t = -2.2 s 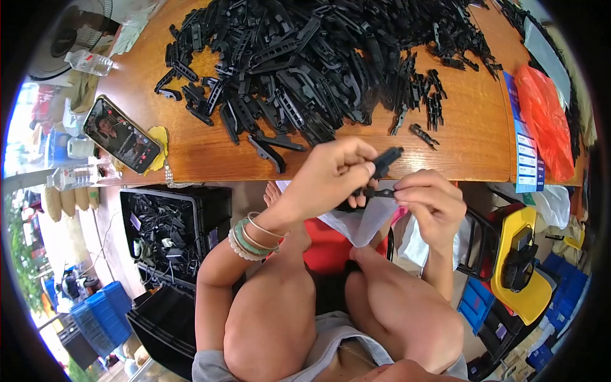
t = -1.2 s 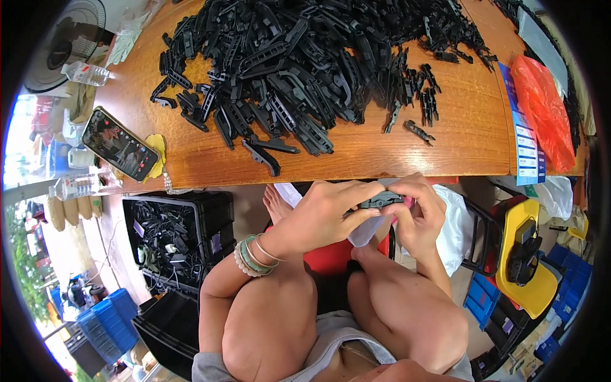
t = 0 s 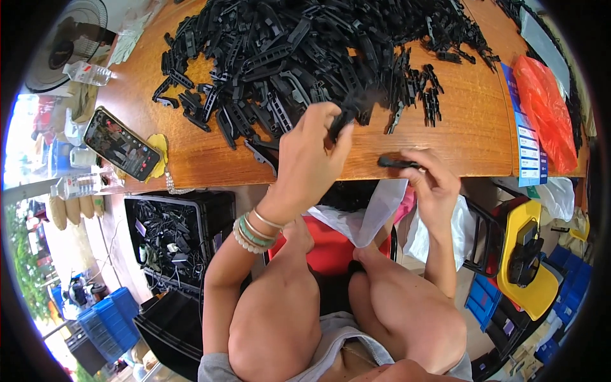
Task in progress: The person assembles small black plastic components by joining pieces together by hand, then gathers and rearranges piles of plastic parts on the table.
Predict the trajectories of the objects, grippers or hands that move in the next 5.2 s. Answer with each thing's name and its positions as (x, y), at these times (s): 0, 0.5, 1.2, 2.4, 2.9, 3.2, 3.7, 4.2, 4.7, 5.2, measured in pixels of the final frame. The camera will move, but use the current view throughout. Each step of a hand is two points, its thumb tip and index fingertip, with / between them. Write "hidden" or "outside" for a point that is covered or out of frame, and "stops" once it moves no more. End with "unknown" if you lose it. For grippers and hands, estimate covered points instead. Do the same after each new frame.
long black plastic lever: (344, 118) (370, 161) (368, 194) (376, 194) hidden hidden hidden hidden hidden hidden
small black plastic insert: (399, 163) (377, 174) (383, 203) (384, 196) hidden hidden hidden hidden hidden hidden
long black plastic lever: hidden (379, 132) (379, 132) (379, 132) (381, 126) (371, 161) (373, 181) (374, 193) (368, 201) hidden
small black plastic insert: hidden hidden hidden hidden (435, 119) (435, 129) (385, 191) (388, 198) (378, 204) hidden
left hand: (348, 129)/(334, 117) (360, 171)/(366, 160) (366, 209)/(367, 184) (368, 192)/(361, 187) (380, 140)/(366, 135) (369, 166)/(361, 156) (376, 201)/(378, 175) (368, 208)/(376, 182) (350, 193)/(353, 177) (335, 123)/(327, 122)
right hand: (402, 166)/(404, 158) (381, 173)/(383, 167) (375, 210)/(384, 171) (391, 189)/(384, 174) (434, 120)/(440, 114) (431, 141)/(437, 134) (384, 193)/(391, 185) (377, 204)/(385, 177) (381, 206)/(382, 193) (441, 109)/(447, 104)

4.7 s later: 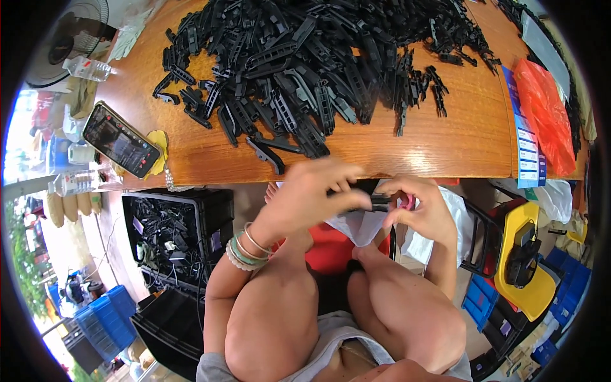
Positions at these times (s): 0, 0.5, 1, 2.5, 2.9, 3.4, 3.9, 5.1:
long black plastic lever: hidden hidden (371, 163) (375, 190) (378, 198) hidden hidden hidden
small black plastic insert: (439, 101) (443, 106) (389, 175) (384, 199) (387, 201) hidden hidden hidden
bunch of small black plastic parts: (414, 85) (414, 85) (414, 85) (414, 85) (414, 85) (414, 85) (401, 114) (417, 118)
left hand: (355, 192)/(358, 176) (341, 122)/(333, 120) (364, 165)/(373, 159) (371, 205)/(373, 180) (374, 209)/(378, 188) (370, 187)/(372, 170) (360, 113)/(385, 94) (376, 181)/(373, 188)
right hand: (385, 206)/(386, 193) (445, 111)/(450, 106) (403, 173)/(392, 163) (383, 199)/(393, 173) (383, 204)/(391, 185) (432, 142)/(429, 131) (404, 116)/(405, 91) (381, 216)/(376, 206)

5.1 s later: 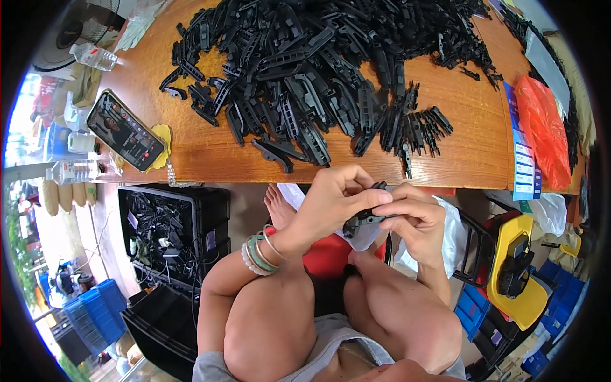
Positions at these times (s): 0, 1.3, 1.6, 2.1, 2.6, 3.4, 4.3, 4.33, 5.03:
long black plastic lever: (365, 208) (381, 206) (378, 210) (370, 210) hidden hidden hidden hidden hidden
long black plastic lever: (367, 107) (367, 107) (367, 107) (367, 107) (366, 105) (379, 191) (383, 208) (381, 206) hidden
small black plastic insert: (407, 160) (407, 160) (407, 160) (407, 160) (414, 160) (388, 202) (391, 212) (390, 210) hidden
left hand: (376, 186)/(373, 192) (372, 222)/(376, 195) (367, 225)/(374, 201) (369, 215)/(373, 199) (367, 118)/(359, 100) (380, 208)/(385, 183) (374, 221)/(381, 198) (373, 221)/(379, 198) (364, 137)/(354, 140)
right hand: (380, 220)/(376, 210) (381, 219)/(390, 186) (379, 218)/(387, 196) (377, 220)/(383, 198) (416, 166)/(422, 158) (391, 205)/(400, 193) (391, 212)/(399, 195) (390, 213)/(397, 195) (437, 155)/(440, 150)

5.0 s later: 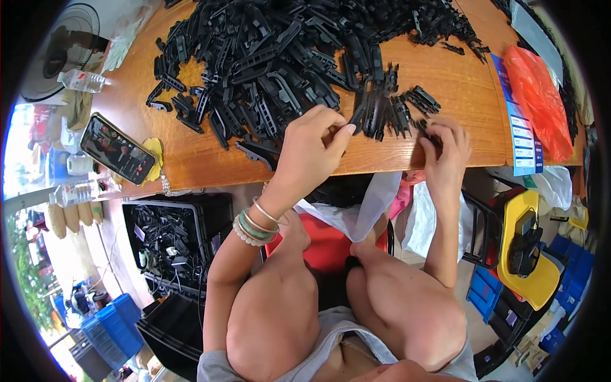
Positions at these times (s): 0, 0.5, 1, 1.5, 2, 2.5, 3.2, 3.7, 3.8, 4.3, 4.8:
long black plastic lever: (342, 126) (375, 173) (372, 179) (375, 189) hidden hidden hidden hidden hidden hidden hidden
small black plastic insert: (428, 134) (379, 184) (385, 190) (385, 192) hidden hidden hidden hidden hidden hidden hidden
long black plastic lever: (257, 155) (257, 155) (257, 155) (257, 155) (242, 153) (227, 159) (358, 187) (357, 199) (359, 201) (318, 221) hidden
small black plastic insert: hidden hidden hidden hidden (417, 104) (422, 125) (370, 198) (366, 205) (368, 204) hidden hidden
long black plastic lever: (267, 147) (267, 147) (267, 147) (267, 147) (267, 147) (267, 147) (267, 147) (267, 147) (267, 147) (267, 147) (274, 161)
left hand: (348, 126)/(338, 130) (368, 170)/(374, 169) (371, 197)/(375, 170) (370, 205)/(376, 178) (269, 164)/(262, 164) (244, 170)/(235, 178) (347, 199)/(356, 179) (349, 214)/(349, 187) (350, 215)/(351, 189) (321, 199)/(321, 180) (267, 164)/(265, 154)
right hand: (429, 136)/(432, 131) (383, 189)/(385, 178) (385, 190)/(396, 176) (386, 193)/(393, 176) (423, 131)/(425, 120) (421, 145)/(427, 137) (366, 199)/(367, 193) (358, 211)/(361, 179) (360, 210)/(363, 182) (397, 171)/(396, 155) (432, 100)/(437, 90)

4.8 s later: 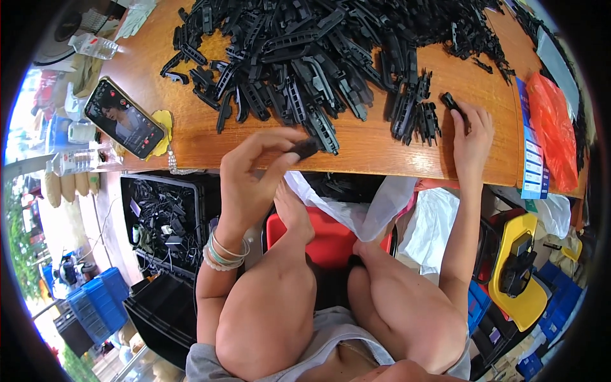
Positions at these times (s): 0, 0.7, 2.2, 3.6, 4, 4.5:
long black plastic lever: (298, 150) (352, 153) (385, 191) hidden hidden hidden
small black plastic insert: (453, 106) (450, 110) (389, 203) hidden hidden hidden
long black plastic lever: (324, 131) (324, 131) (324, 131) (356, 132) (391, 182) (401, 189)
small black plastic insert: hidden hidden (449, 118) (471, 115) (397, 196) (403, 199)
left hand: (289, 152)/(289, 141) (347, 156)/(360, 157) (376, 208)/(381, 178) (349, 139)/(356, 129) (390, 177)/(390, 170) (389, 205)/(402, 175)
right hand: (456, 112)/(462, 103) (455, 112)/(458, 109) (388, 195)/(407, 171) (472, 129)/(472, 126) (404, 193)/(406, 189) (410, 192)/(419, 176)

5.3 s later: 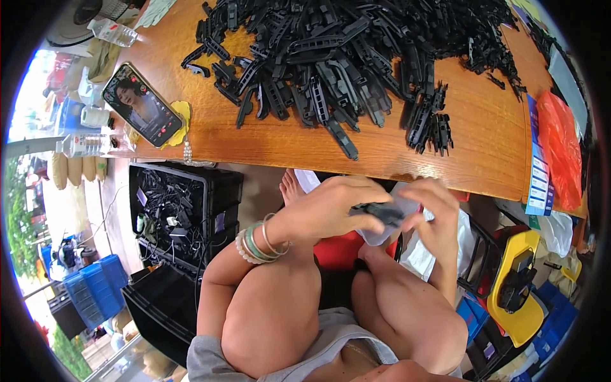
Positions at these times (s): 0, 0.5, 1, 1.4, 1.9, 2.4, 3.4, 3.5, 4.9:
bunch of small black plastic parts: (431, 128) (431, 128) (425, 139) stops
long black plastic lever: (342, 139) (350, 143) (353, 128) (360, 142) (382, 166) (391, 185) (402, 194) (402, 194) (389, 201)
small black plastic insert: hidden hidden (439, 146) (445, 149) (453, 159) (396, 195) (402, 206) stops
left hand: (377, 213)/(389, 190) (337, 145)/(352, 134) (348, 125)/(346, 118) (355, 141)/(355, 133) (375, 157)/(385, 154) (392, 205)/(399, 171) (385, 213)/(395, 183) (385, 213)/(396, 183) (388, 214)/(379, 195)
right hand: (408, 198)/(412, 186) (446, 142)/(449, 136) (445, 150)/(448, 142) (443, 156)/(450, 149) (449, 171)/(455, 157) (405, 199)/(408, 188) (396, 206)/(412, 201) (396, 206)/(412, 201) (402, 201)/(396, 196)

